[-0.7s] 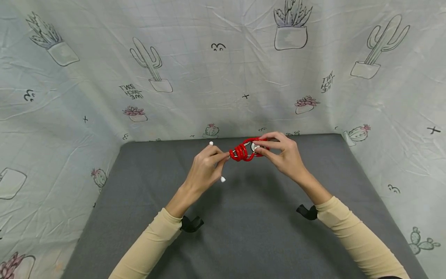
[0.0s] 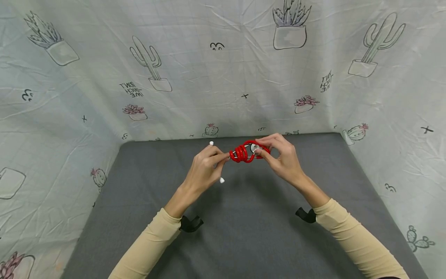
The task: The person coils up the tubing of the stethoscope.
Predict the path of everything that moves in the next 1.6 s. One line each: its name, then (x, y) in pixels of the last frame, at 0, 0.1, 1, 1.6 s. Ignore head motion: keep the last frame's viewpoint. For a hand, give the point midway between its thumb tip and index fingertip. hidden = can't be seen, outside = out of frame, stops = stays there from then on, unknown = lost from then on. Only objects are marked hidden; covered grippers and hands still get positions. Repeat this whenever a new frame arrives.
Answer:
stethoscope with red tubing: (241, 154) (241, 154) (243, 164) (245, 175)
left hand: (226, 159) (226, 159) (226, 168) (231, 177)
right hand: (255, 148) (255, 148) (253, 160) (255, 172)

